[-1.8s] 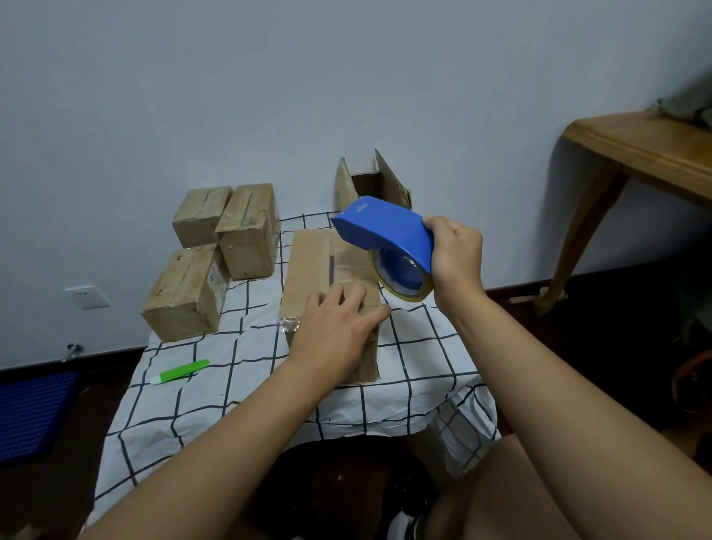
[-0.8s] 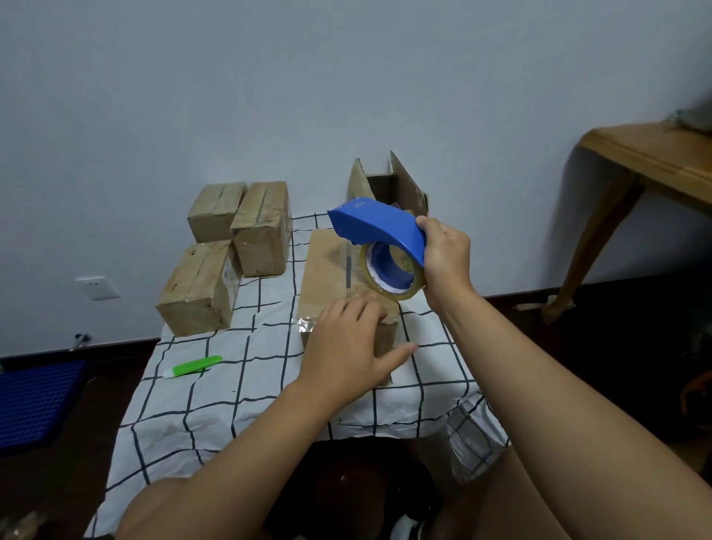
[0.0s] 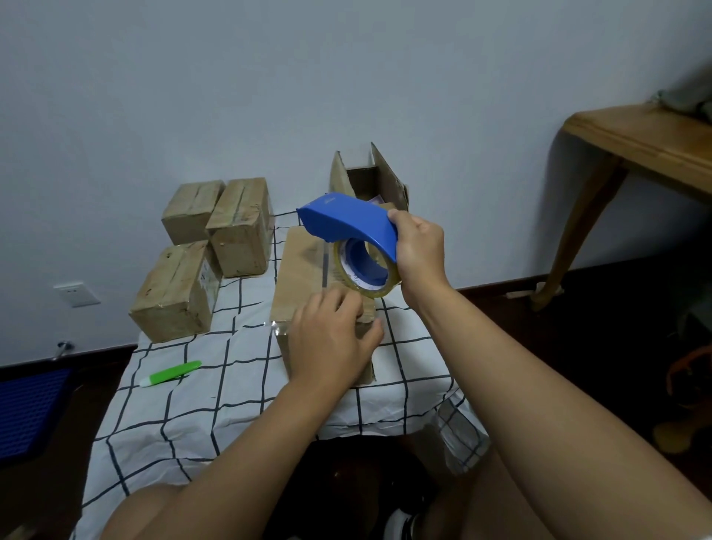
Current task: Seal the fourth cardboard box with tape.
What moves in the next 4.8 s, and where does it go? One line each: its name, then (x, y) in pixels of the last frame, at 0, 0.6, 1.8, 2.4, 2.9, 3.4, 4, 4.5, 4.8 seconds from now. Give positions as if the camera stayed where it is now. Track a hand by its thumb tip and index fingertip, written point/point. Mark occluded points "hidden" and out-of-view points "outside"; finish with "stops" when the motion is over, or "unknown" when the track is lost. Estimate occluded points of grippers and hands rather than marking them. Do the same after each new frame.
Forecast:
blue tape dispenser: (357, 234) (358, 234) (360, 233) (296, 226) (299, 235) stops
left hand: (378, 322)/(351, 324) (368, 315)/(351, 325) (367, 320)/(352, 316) (247, 311)/(252, 296) (296, 314)/(267, 291) (323, 319)/(278, 298) (324, 324)/(277, 303) (278, 316)/(279, 300) (276, 334)/(279, 300)
right hand: (389, 215)/(380, 234) (376, 213)/(378, 234) (381, 215)/(376, 240) (323, 215)/(320, 233) (327, 223)/(320, 237) (325, 223)/(318, 237) (327, 225)/(323, 244) stops

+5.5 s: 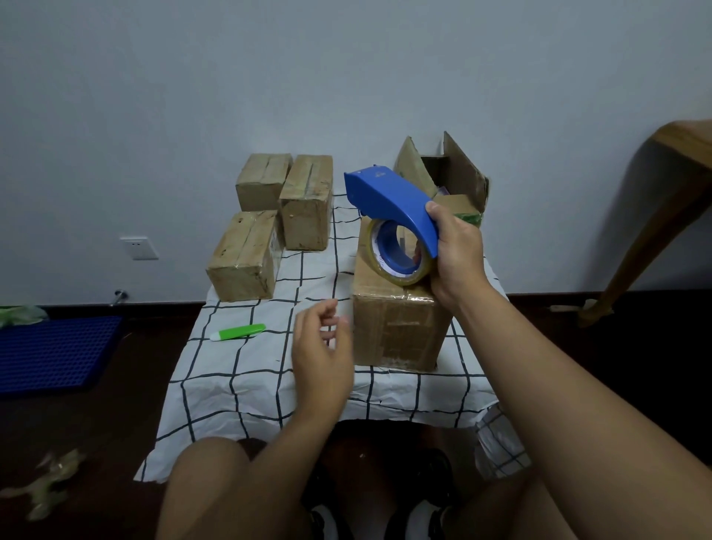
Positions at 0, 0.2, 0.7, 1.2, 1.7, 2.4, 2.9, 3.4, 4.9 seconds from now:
blue tape dispenser: (394, 213) (394, 213) (393, 213) (395, 213) (394, 213) (394, 214) (394, 214) (392, 214) (470, 153)
tall plain cardboard box: (402, 294) (402, 294) (402, 294) (402, 294) (402, 294) (402, 294) (402, 294) (402, 294) (393, 255)
left hand: (341, 314)/(338, 298) (364, 323)/(354, 298) (371, 324)/(354, 290) (377, 325)/(352, 279) (359, 327)/(349, 293) (367, 301)/(347, 276) (367, 288)/(354, 275) (374, 307)/(353, 288) (404, 246)/(409, 202)
right hand: (425, 205)/(414, 221) (425, 204)/(415, 221) (424, 203)/(414, 220) (426, 206)/(416, 220) (424, 206)/(415, 220) (425, 207)/(416, 222) (425, 205)/(416, 222) (425, 208)/(416, 226) (501, 154)/(492, 167)

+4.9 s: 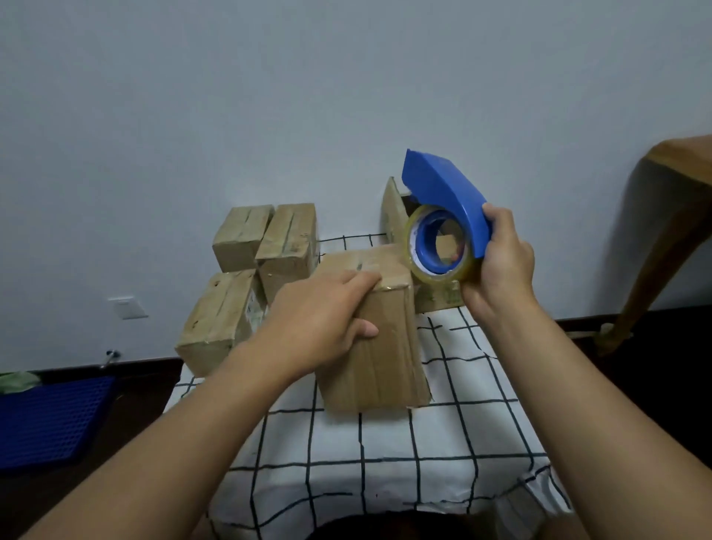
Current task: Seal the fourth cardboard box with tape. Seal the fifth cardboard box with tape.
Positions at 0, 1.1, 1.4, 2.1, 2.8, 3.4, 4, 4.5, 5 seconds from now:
blue tape dispenser: (444, 212) (423, 201) (453, 195) (504, 233) (520, 284) (422, 314) (439, 265) (360, 280) (347, 290)
tall plain cardboard box: (369, 328) (339, 237) stops
long cardboard box with green print: (423, 262) (423, 262) (423, 262) (441, 243) (422, 381) (389, 415) (399, 427) (404, 416) (410, 406)
left hand: (378, 323)/(380, 272) (345, 249)/(347, 220) (394, 249)/(389, 210) (429, 275)/(449, 242) (375, 449)/(422, 398) (438, 455)/(384, 383) (292, 426)/(316, 368) (312, 413)/(323, 357) (315, 413)/(329, 364)
right hand: (478, 212)/(470, 225) (450, 198)/(440, 206) (482, 192)/(472, 205) (536, 231)/(525, 246) (568, 284)/(554, 304) (462, 304)/(463, 332) (488, 260)/(479, 280) (398, 272)/(390, 295) (377, 282)/(371, 296)

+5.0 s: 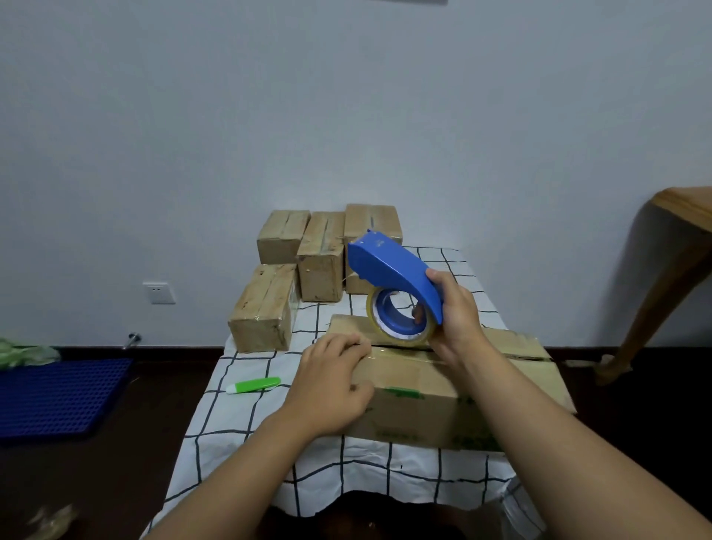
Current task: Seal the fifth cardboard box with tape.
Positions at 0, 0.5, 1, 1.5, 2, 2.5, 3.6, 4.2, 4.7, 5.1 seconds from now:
blue tape dispenser: (397, 279) (395, 300) (390, 302) (449, 309) (449, 276) (436, 300) (431, 316) stops
left hand: (364, 379)/(372, 343) (344, 278)/(360, 312) (328, 295)/(336, 294) (325, 290)/(330, 302) (327, 287)/(330, 301) (329, 307)/(333, 321) (310, 324)/(317, 336) (322, 336)/(327, 343) (317, 329)/(321, 345) (325, 341)/(332, 357)
right hand: (423, 275)/(417, 286) (421, 290)/(416, 300) (413, 287)/(410, 302) (462, 278)/(482, 297) (465, 246)/(467, 266) (453, 274)/(458, 294) (442, 287)/(455, 311) (448, 288)/(452, 307) (445, 288)/(450, 309) (441, 289)/(449, 312)

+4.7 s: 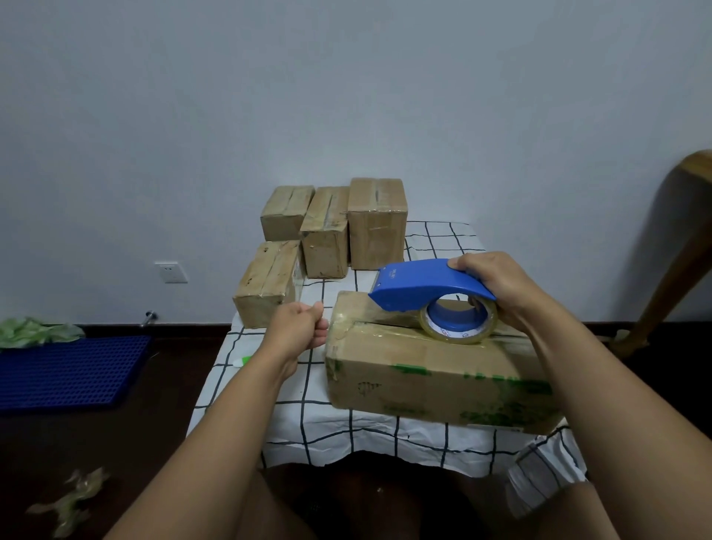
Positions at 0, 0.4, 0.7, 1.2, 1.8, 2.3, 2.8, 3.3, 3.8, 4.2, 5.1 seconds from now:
blue tape dispenser: (436, 292) (433, 294) (434, 294) (434, 294) (486, 306) (492, 310) (489, 311) (488, 312) (458, 296) (511, 301) (539, 303)
long cardboard box with green print: (445, 363) (445, 363) (445, 363) (445, 363) (457, 364) (457, 365) (456, 365) (455, 364) (422, 354) (411, 351) (409, 349)
left hand: (318, 304)/(323, 319) (327, 316)/(334, 331) (332, 349)/(344, 341) (398, 352)/(336, 287) (407, 348)/(367, 296) (404, 348)/(374, 295) (416, 356)/(390, 302) (447, 380)/(416, 310) (429, 368)/(393, 298) (415, 367)/(382, 300) (482, 375)/(433, 301)
right hand: (448, 260)/(453, 282) (444, 262)/(450, 284) (448, 263)/(450, 284) (448, 262)/(452, 285) (488, 271)/(504, 292) (487, 271)/(512, 292) (483, 273)/(505, 293) (485, 274)/(503, 292) (463, 262)/(474, 285) (509, 265)/(521, 288) (538, 267)/(569, 283)

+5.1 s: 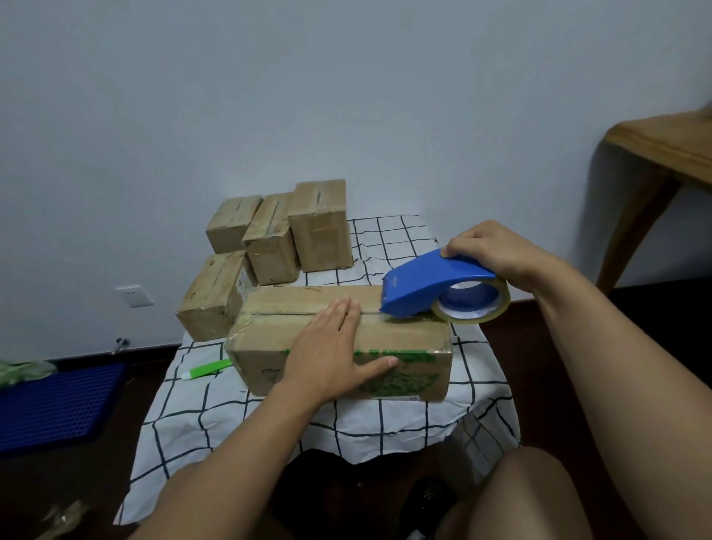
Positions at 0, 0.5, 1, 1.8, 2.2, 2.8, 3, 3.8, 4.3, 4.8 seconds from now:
blue tape dispenser: (445, 284) (460, 291) (480, 293) (531, 302) (543, 308) (538, 313) (527, 317) (521, 298) (497, 273) (473, 254)
left hand: (396, 358)/(358, 294) (428, 357)/(388, 289) (435, 360)/(393, 294) (468, 332)/(427, 291) (467, 337)/(438, 291) (474, 343)/(445, 296) (473, 344)/(446, 296) (467, 364)/(452, 295) (464, 361)/(453, 316) (463, 379)/(458, 326)
right hand: (442, 249)/(467, 261) (462, 260)/(485, 276) (486, 263)/(502, 279) (542, 272)/(549, 289) (544, 276)/(570, 292) (536, 284)/(564, 297) (519, 287)/(539, 299) (517, 275)/(549, 291) (522, 257)/(542, 282) (506, 240)/(511, 271)

